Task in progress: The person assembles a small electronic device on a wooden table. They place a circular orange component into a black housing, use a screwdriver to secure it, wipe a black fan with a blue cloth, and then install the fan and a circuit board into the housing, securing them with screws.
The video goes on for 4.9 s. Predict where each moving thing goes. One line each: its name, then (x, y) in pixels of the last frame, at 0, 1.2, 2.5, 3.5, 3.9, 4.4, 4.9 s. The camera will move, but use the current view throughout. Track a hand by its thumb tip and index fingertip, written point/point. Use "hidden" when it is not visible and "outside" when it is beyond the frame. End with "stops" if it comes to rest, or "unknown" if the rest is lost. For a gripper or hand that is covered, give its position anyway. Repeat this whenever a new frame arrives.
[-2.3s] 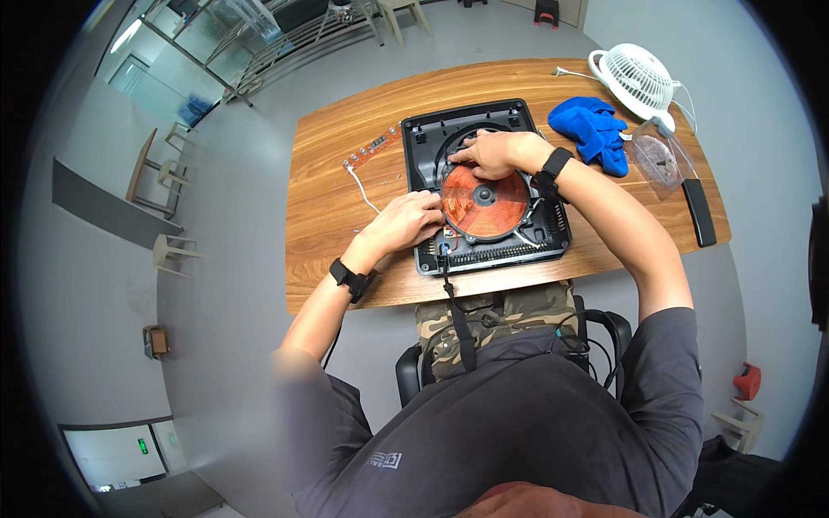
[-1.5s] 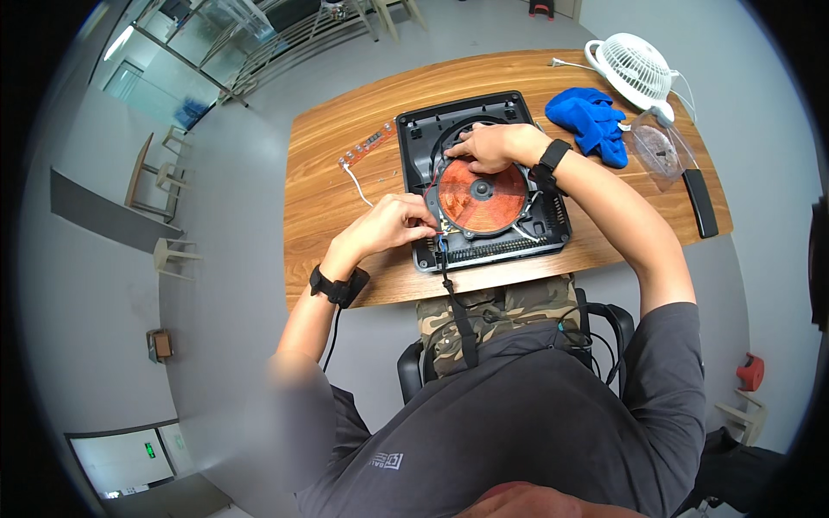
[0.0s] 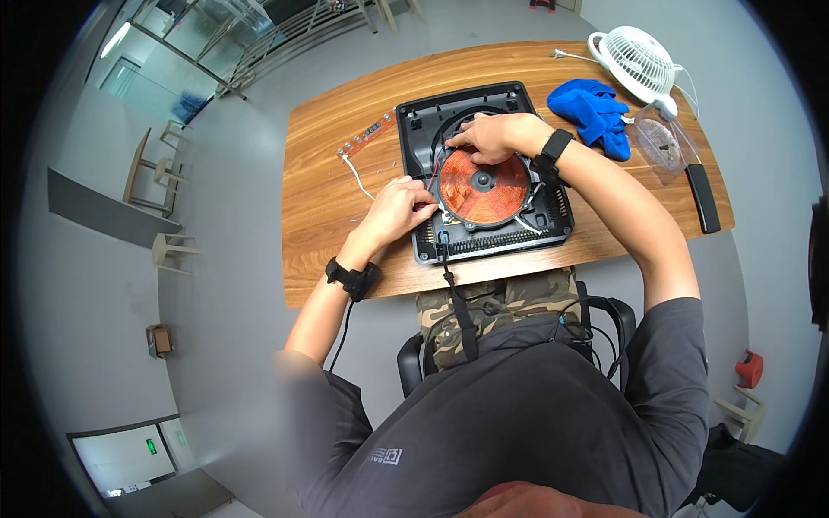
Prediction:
left hand: (433, 209)/(430, 204) (436, 212)/(435, 206) (436, 210)/(435, 205) (437, 221)/(438, 211) (376, 172)/(374, 162) (360, 156)/(350, 138) (346, 160)/(338, 147)

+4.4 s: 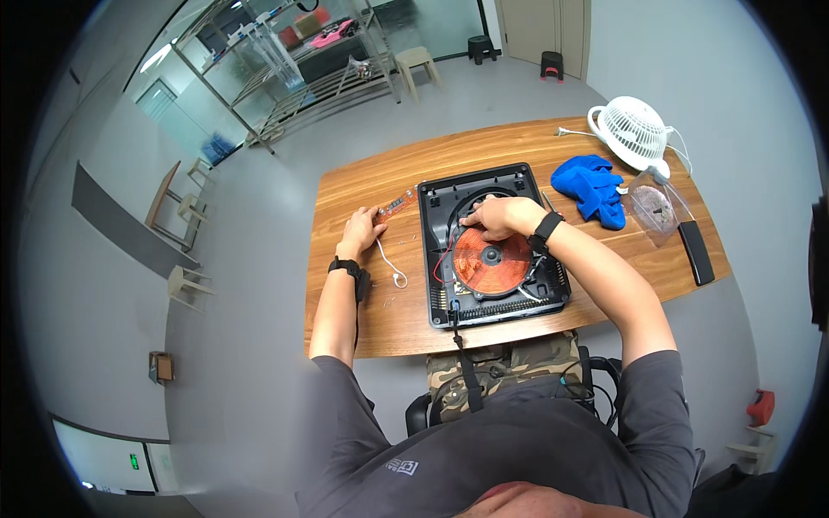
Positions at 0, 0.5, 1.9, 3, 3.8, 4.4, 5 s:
orange control circuit board with white cable: (395, 205) (388, 206) (439, 188) (423, 177) (450, 179) (476, 187) (475, 177)
blue cloth: (591, 188) (591, 188) (582, 185) (546, 144) (600, 180) stops
left hand: (383, 226)/(375, 208) (370, 229)/(364, 216) (401, 200)/(406, 191) (396, 192)/(402, 184) (426, 185)/(430, 181) (445, 192)/(442, 183) (450, 196)/(442, 176)
right hand: (485, 233)/(461, 221) (484, 233)/(462, 222) (588, 191)/(580, 163) (562, 135)/(566, 105) (535, 175)/(529, 149) (519, 187)/(512, 174) (517, 178)/(513, 166)

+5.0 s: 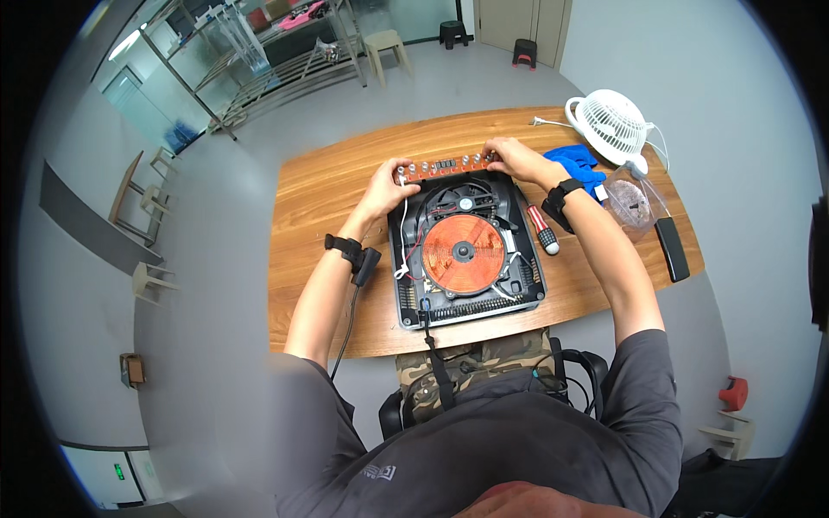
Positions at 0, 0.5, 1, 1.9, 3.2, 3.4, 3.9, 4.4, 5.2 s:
screwdriver with red and white handle: (538, 221) (538, 221) (538, 221) (539, 219) (504, 187) (512, 188) (501, 183) (492, 190) (486, 202)
left hand: (419, 186)/(410, 164) (418, 186)/(412, 168) (415, 191)/(409, 174) (354, 202)/(355, 194) (383, 224)/(379, 218) (386, 224)/(382, 223) (386, 195)/(384, 192) (432, 206)/(428, 194) (434, 211)/(436, 198)
right hand: (490, 168)/(486, 155) (493, 176)/(488, 163) (490, 176)/(483, 161) (535, 227)/(547, 211) (521, 191)/(523, 180) (528, 193)/(530, 183) (516, 188)/(515, 173) (509, 193)/(504, 176) (503, 205)/(500, 186)

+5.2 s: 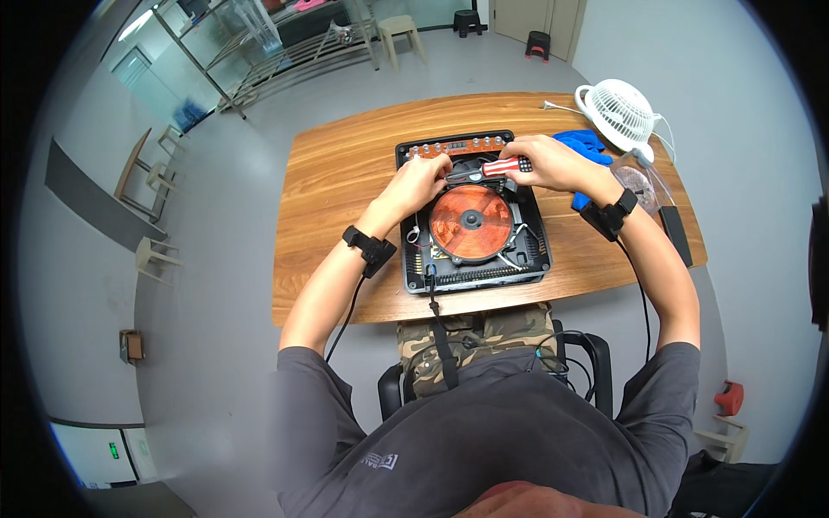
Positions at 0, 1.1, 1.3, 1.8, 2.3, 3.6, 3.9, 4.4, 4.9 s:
screwdriver with red and white handle: (495, 168) (530, 133) (530, 138) (523, 141) (515, 140) (514, 144) stops
left hand: (443, 182)/(445, 169) (499, 166)/(503, 158) (494, 164)/(503, 157) (481, 178)/(487, 169) stops
right hand: (511, 176)/(509, 159) (528, 120)/(538, 111) (526, 125)/(536, 115) (519, 128)/(529, 116) (505, 130)/(513, 113) (500, 120)/(523, 119) (519, 136)/(523, 117) (511, 133)/(533, 118) (514, 134)/(531, 130)

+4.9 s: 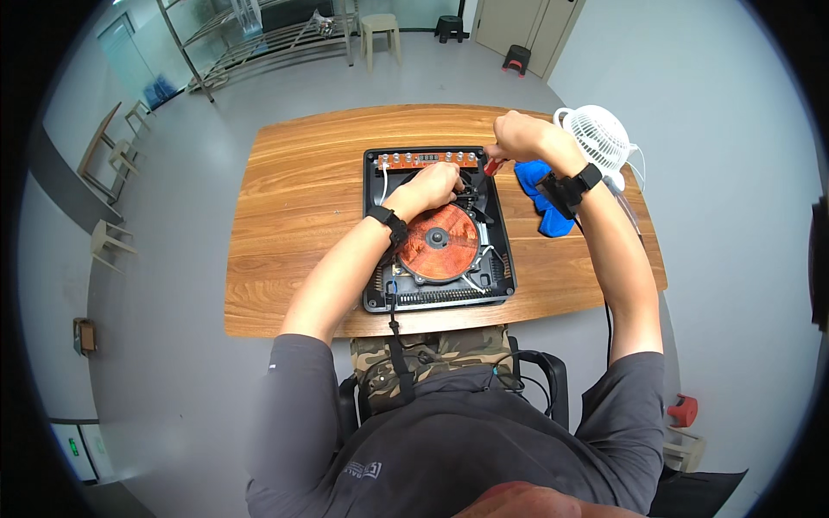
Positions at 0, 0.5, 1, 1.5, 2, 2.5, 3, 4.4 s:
right hand: (491, 152)/(508, 149) (496, 166)/(503, 148) (487, 157)/(507, 146) (485, 157)/(513, 153) (496, 165)/(501, 146) (481, 151)/(508, 157) (495, 168)/(500, 146) (487, 165)/(509, 163)

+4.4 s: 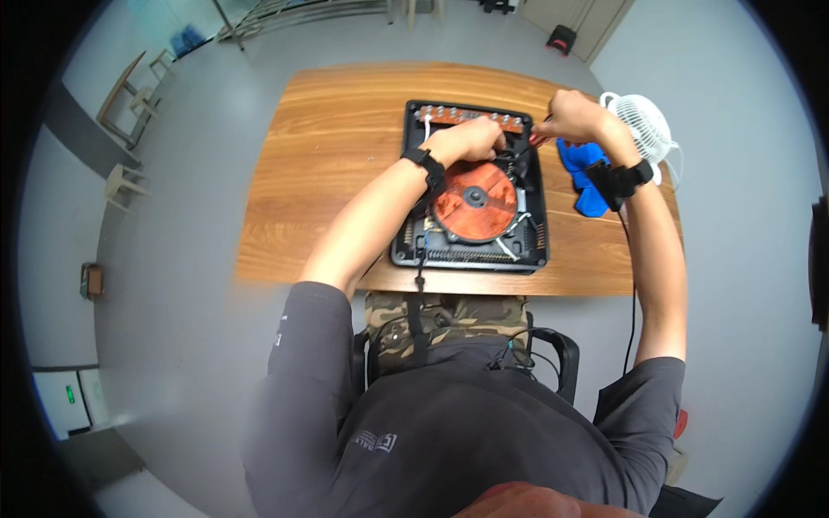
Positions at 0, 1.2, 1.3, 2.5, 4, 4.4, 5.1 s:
screwdriver with red and white handle: (538, 137) (537, 137) (538, 135) (519, 118) (479, 134) stops
left hand: (488, 157)/(499, 149) (380, 259)/(379, 251) (379, 259)/(378, 250) (408, 167)/(410, 165) (431, 164)/(423, 159) stops
right hand: (534, 133)/(555, 135) (538, 122)/(562, 129) (539, 122)/(563, 129) (525, 115)/(543, 114) (491, 134)/(496, 120) stops

